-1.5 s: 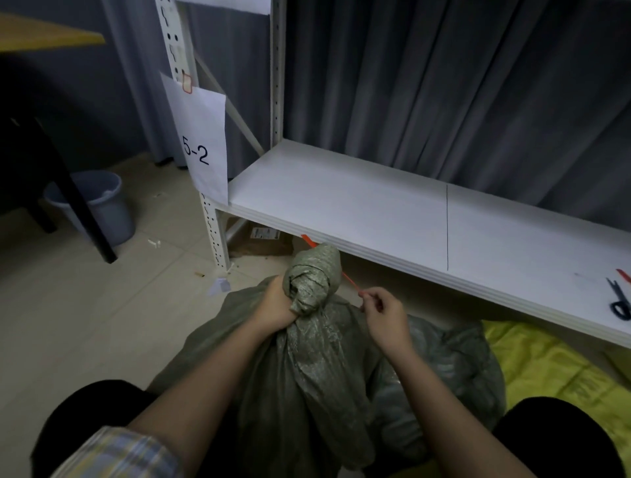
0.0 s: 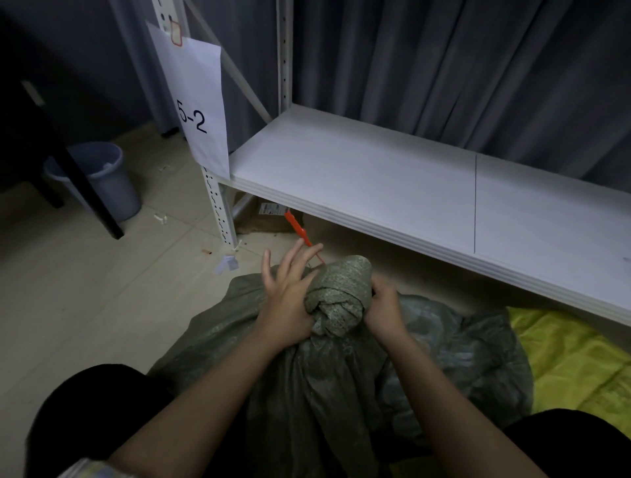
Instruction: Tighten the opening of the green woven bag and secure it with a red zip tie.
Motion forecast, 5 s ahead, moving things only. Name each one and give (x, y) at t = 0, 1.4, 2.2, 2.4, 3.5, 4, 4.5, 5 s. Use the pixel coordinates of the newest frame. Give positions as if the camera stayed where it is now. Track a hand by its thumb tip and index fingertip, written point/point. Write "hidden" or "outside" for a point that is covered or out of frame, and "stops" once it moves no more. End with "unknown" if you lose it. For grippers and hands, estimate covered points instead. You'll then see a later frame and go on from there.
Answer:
green woven bag: (314, 379) (313, 376) (312, 368) (313, 364) (321, 383) (326, 382) (315, 385) (315, 381)
red zip tie: (304, 237) (258, 260) (259, 282) (259, 282) (277, 293) (328, 317) (321, 310) (314, 302)
left hand: (338, 305)/(336, 268) (333, 293)/(317, 269) (328, 285)/(315, 271) (335, 285)/(316, 274) (338, 296)/(335, 282) (346, 304)/(340, 291) (315, 318)/(340, 292) (327, 317)/(336, 286)
right hand: (348, 291)/(343, 282) (355, 280)/(346, 275) (369, 292)/(365, 288) (369, 305)/(376, 306) (340, 316)/(342, 320) (341, 308)/(336, 308) (336, 310)/(327, 305) (337, 317)/(331, 309)

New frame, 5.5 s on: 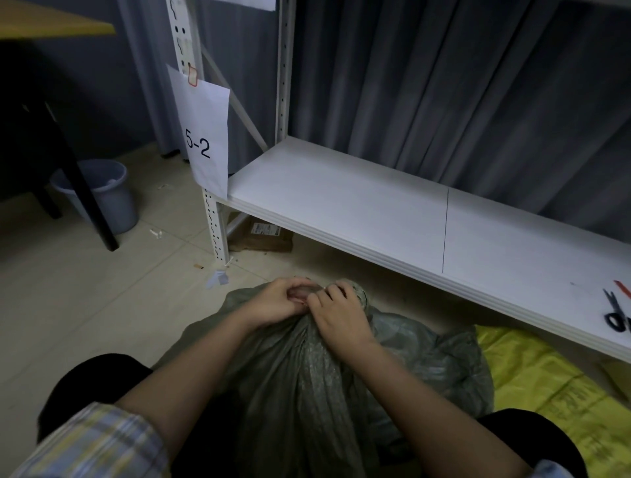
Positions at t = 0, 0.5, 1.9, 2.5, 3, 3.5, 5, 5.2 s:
left hand: (305, 309)/(315, 285) (303, 299)/(302, 292) (295, 291)/(305, 287) (296, 287)/(308, 285) (295, 288)/(307, 286) stops
right hand: (318, 310)/(319, 313) (315, 320)/(315, 313) (312, 296)/(307, 306) (314, 301)/(312, 316) (315, 301)/(313, 318) (316, 303)/(316, 320) (312, 302)/(315, 321) (311, 303)/(313, 320)

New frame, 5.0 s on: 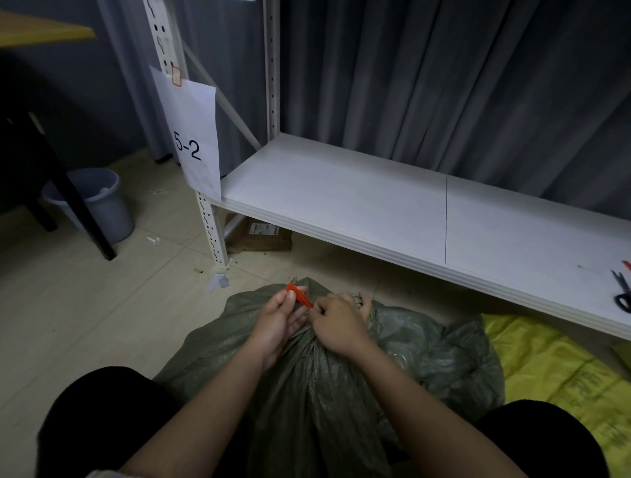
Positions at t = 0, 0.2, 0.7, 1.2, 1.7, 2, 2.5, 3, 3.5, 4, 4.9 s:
red zip tie: (301, 296) (301, 295) (301, 296) (299, 296) (297, 297) (297, 297) (298, 297) (298, 298) (302, 300) (305, 309) (299, 311)
left hand: (294, 293)/(308, 289) (294, 293)/(307, 289) (296, 293)/(309, 289) (292, 294)/(306, 290) (290, 293)/(304, 290) (291, 294)/(305, 290) (292, 295)/(306, 292) (293, 296)/(308, 293) (301, 302)/(314, 297) (309, 313)/(313, 302) (293, 312)/(306, 303)
right hand: (312, 303)/(316, 322) (312, 303)/(315, 321) (312, 303)/(318, 323) (311, 302)/(315, 322) (307, 302)/(310, 321) (307, 301)/(310, 320) (307, 303)/(314, 323) (309, 303)/(312, 322) (310, 303)/(318, 324) (314, 308)/(310, 323) (343, 294)/(361, 290)

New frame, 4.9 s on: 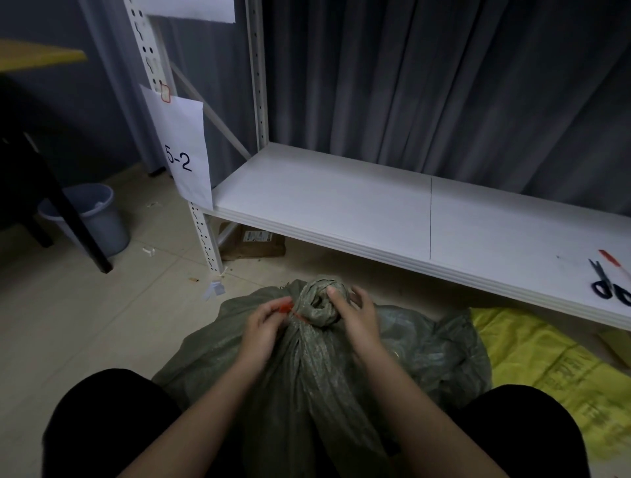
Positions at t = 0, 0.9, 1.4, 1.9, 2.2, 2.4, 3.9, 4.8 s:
green woven bag: (298, 370) (292, 376) (291, 374) (291, 371) (292, 372) (291, 372) (292, 378) (288, 387)
red zip tie: (287, 309) (281, 312) (275, 311) (275, 315) (289, 315) (288, 319) (302, 328) (306, 340)
left hand: (281, 309)/(293, 300) (276, 308)/(277, 303) (266, 304)/(271, 307) (270, 307)/(273, 310) (277, 313)/(280, 317) (276, 318)/(279, 322) (291, 326)/(293, 329) (298, 338)/(290, 343)
right hand: (329, 290)/(347, 286) (318, 334)/(310, 322) (306, 323)/(305, 317) (297, 314)/(306, 303) (316, 311)/(314, 300) (320, 316)/(320, 299) (300, 336)/(301, 329) (299, 339)/(299, 333)

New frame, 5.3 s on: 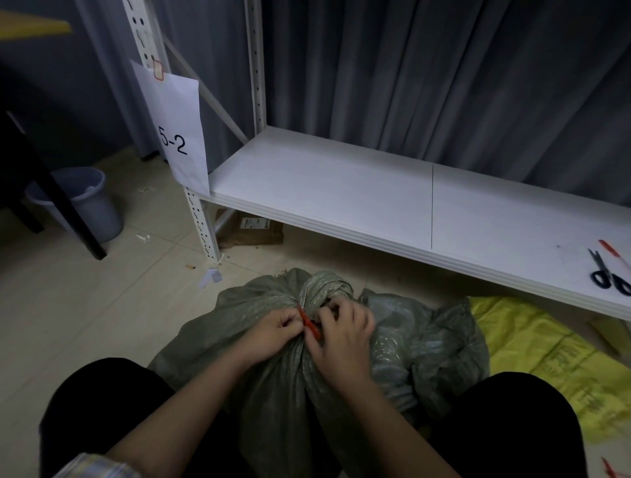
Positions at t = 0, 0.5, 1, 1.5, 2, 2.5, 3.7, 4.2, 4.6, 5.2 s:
green woven bag: (290, 371) (290, 370) (289, 368) (292, 366) (293, 364) (294, 365) (286, 367) (285, 364) (286, 356) (287, 357)
red zip tie: (310, 323) (302, 321) (299, 318) (292, 315) (292, 315) (288, 315) (283, 326) (284, 315) (287, 309) (285, 301)
left hand: (303, 321)/(299, 331) (294, 320)/(288, 327) (290, 320)/(282, 329) (279, 316)/(273, 326) (284, 326)/(274, 333) (279, 323)/(274, 331) (276, 320)/(269, 327) (283, 312)/(271, 323) (280, 309)/(273, 320) (279, 299)/(279, 296)
right hand: (306, 328)/(316, 322) (309, 322)/(315, 314) (306, 330)/(308, 319) (309, 299)/(304, 272) (311, 280)/(318, 264) (313, 297)/(315, 286) (293, 321)/(312, 296) (300, 326)/(293, 311) (296, 309)/(290, 299) (293, 299)/(291, 302)

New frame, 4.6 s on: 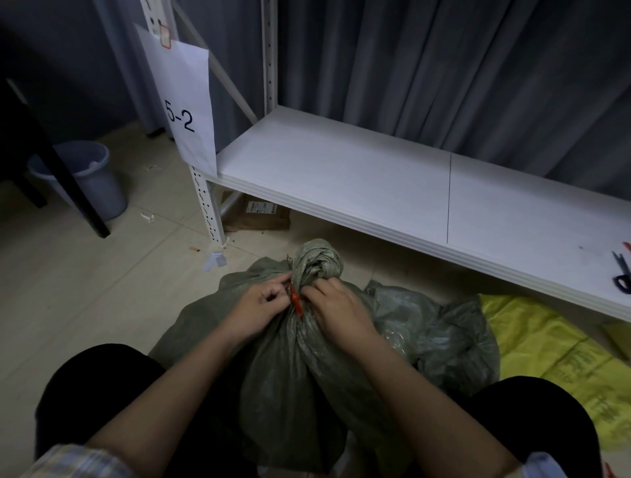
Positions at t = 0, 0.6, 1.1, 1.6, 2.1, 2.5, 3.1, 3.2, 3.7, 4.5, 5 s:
red zip tie: (297, 302) (294, 293) (295, 302) (298, 306) (302, 306) (305, 314) (309, 311) (308, 309) (308, 310) (316, 297) (316, 299)
left hand: (289, 300)/(282, 313) (288, 291)/(288, 288) (289, 304)/(290, 301) (292, 305)/(295, 301) (296, 304)/(294, 302) (300, 307)/(293, 306) (303, 300)/(295, 311) (301, 302)/(293, 316) (307, 312)/(297, 328) (312, 297)/(310, 304) (312, 300)/(308, 303)
right hand: (305, 302)/(300, 291) (303, 291)/(301, 294) (303, 297)/(300, 300) (300, 299)/(300, 302) (310, 302)/(311, 305) (307, 307)/(309, 308) (298, 311)/(304, 316) (298, 311)/(300, 315) (312, 313)/(308, 325) (318, 295)/(316, 300) (320, 295)/(327, 307)

